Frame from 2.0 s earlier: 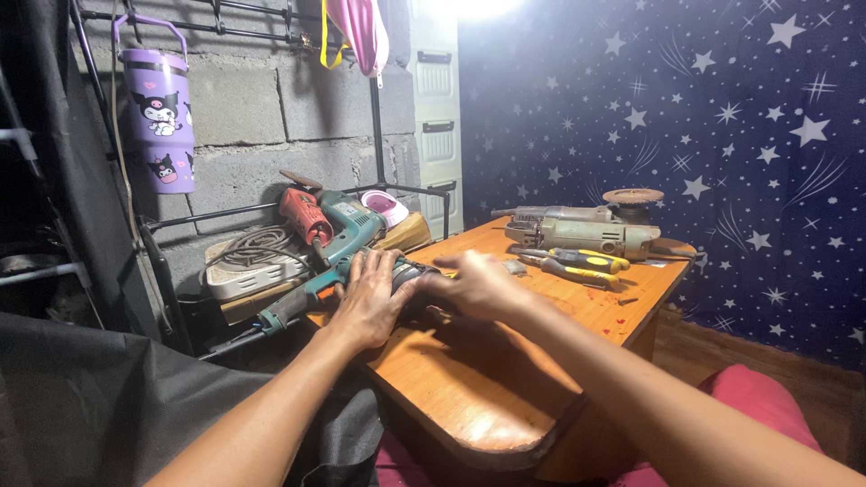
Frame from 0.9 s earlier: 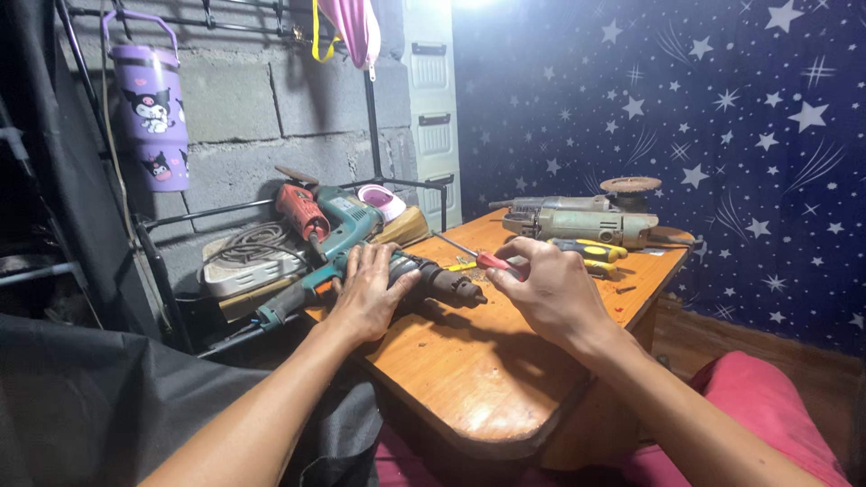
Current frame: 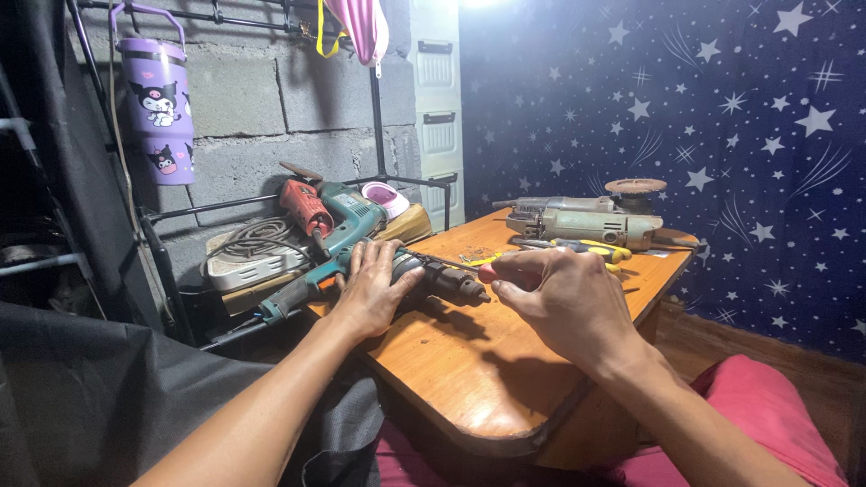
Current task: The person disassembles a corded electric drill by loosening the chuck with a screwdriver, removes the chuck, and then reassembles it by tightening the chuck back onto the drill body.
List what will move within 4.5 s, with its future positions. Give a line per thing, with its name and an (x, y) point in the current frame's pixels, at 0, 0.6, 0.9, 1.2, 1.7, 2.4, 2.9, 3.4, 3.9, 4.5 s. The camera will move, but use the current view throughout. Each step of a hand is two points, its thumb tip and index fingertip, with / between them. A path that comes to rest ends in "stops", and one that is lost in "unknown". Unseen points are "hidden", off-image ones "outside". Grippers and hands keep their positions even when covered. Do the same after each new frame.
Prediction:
right hand: (493, 282)/(486, 268) (494, 285)/(489, 270) (490, 283)/(481, 268) (485, 272)/(495, 265) (481, 289)/(506, 269) (482, 282)/(517, 295) (463, 267)/(505, 270) (491, 282)/(522, 296) (477, 284)/(509, 279) (492, 287)/(515, 286)

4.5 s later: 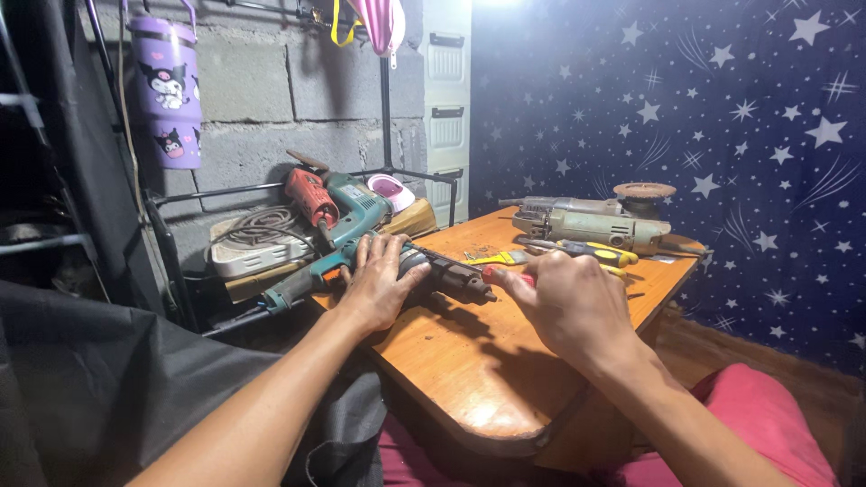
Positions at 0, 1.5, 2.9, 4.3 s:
right hand: (499, 287)/(521, 287) (481, 273)/(508, 277) (483, 282)/(519, 294) (489, 272)/(513, 284)

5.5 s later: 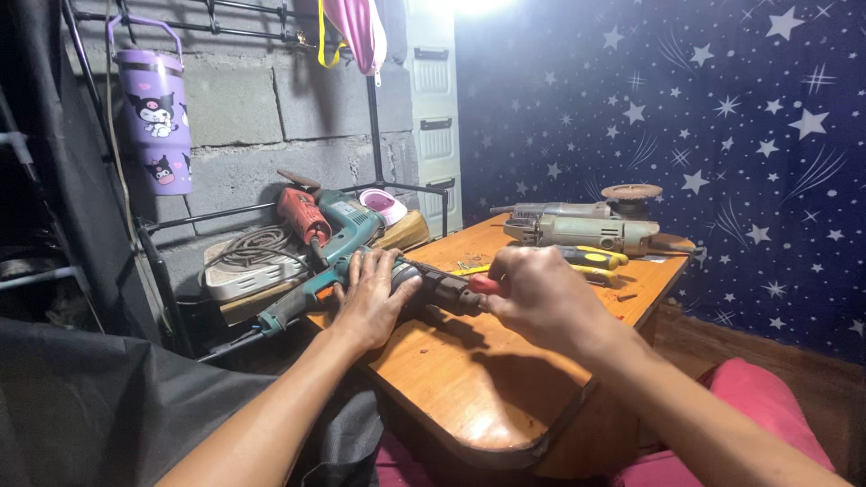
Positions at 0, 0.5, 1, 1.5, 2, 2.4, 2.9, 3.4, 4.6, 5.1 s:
red-handled screwdriver: (482, 284) (478, 286) (475, 284) (475, 285) (470, 286) (462, 289) (463, 288) (466, 284) (472, 286) (475, 287)
right hand: (481, 298)/(501, 285) (480, 303)/(496, 298) (472, 292)/(494, 294) (470, 298)/(491, 302) (468, 283)/(488, 302) (471, 293)/(489, 298) (469, 292)/(493, 307) (470, 284)/(487, 303) (466, 287)/(489, 297) (469, 305)/(489, 307)

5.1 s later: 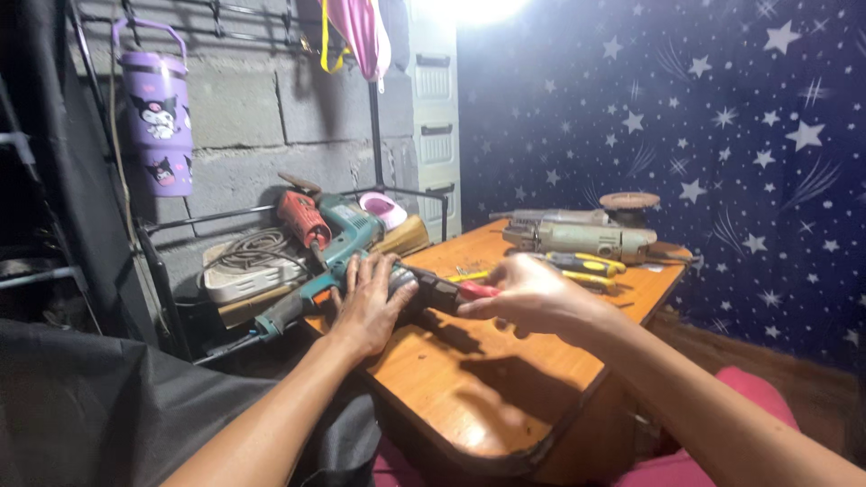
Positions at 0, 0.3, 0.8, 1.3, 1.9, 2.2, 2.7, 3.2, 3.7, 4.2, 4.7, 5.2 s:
right hand: (469, 308)/(488, 310) (471, 295)/(492, 307) (468, 289)/(492, 310) (465, 285)/(480, 303) (466, 292)/(481, 303) (465, 297)/(481, 303) (471, 294)/(488, 297) (471, 297)/(485, 303) (465, 290)/(480, 292) (467, 290)/(485, 294) (467, 292)/(481, 294) (463, 285)/(480, 286)

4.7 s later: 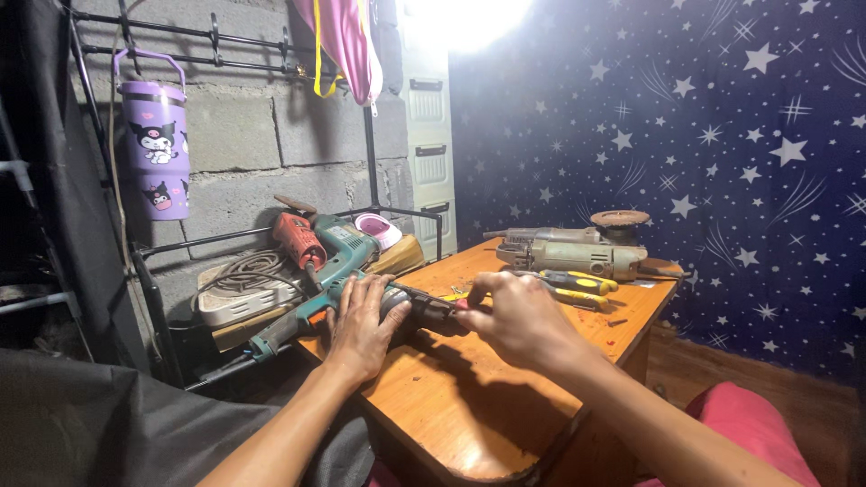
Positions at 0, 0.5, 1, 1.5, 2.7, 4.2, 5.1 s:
red-handled screwdriver: (461, 307) (461, 311) (454, 310) (453, 309) (463, 311) (463, 314) (514, 327)
left hand: (406, 308)/(388, 279) (407, 309)/(388, 280) (408, 310)/(388, 280) (406, 307)/(388, 279) (405, 307)/(387, 277) (405, 309)/(386, 281) (402, 328)/(370, 277)
right hand: (461, 313)/(475, 315) (457, 307)/(474, 307) (460, 318)/(474, 325) (452, 312)/(468, 324) (458, 308)/(465, 323) (455, 311)/(458, 322) (525, 299)/(534, 299)

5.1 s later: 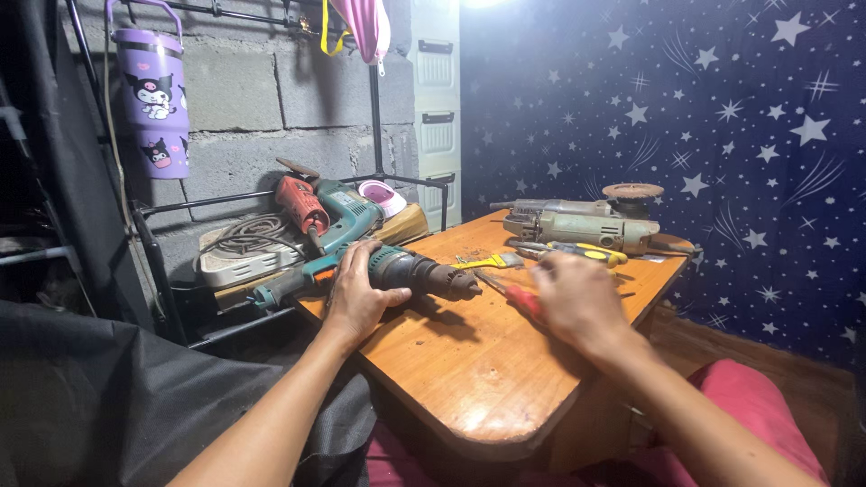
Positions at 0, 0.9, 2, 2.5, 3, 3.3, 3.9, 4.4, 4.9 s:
teal corded drill with dark chuck: (387, 266) (395, 267) (397, 265) (407, 265) stops
red-handled screwdriver: (521, 298) (478, 320) hidden hidden hidden hidden hidden hidden hidden
left hand: (406, 294)/(375, 241) (402, 306)/(383, 241) (419, 306)/(390, 241) (417, 297)/(404, 236) (412, 296)/(404, 242) (420, 297)/(400, 236) (420, 289)/(398, 244) (419, 292)/(393, 241) (418, 294)/(391, 240)
right hand: (534, 269)/(542, 270) (525, 251)/(520, 247) (421, 285)/(425, 279) (422, 287)/(426, 281) (429, 278)/(420, 268) (422, 275)/(424, 270) (417, 273)/(428, 272) (419, 280)/(419, 272) (432, 274)/(427, 278)

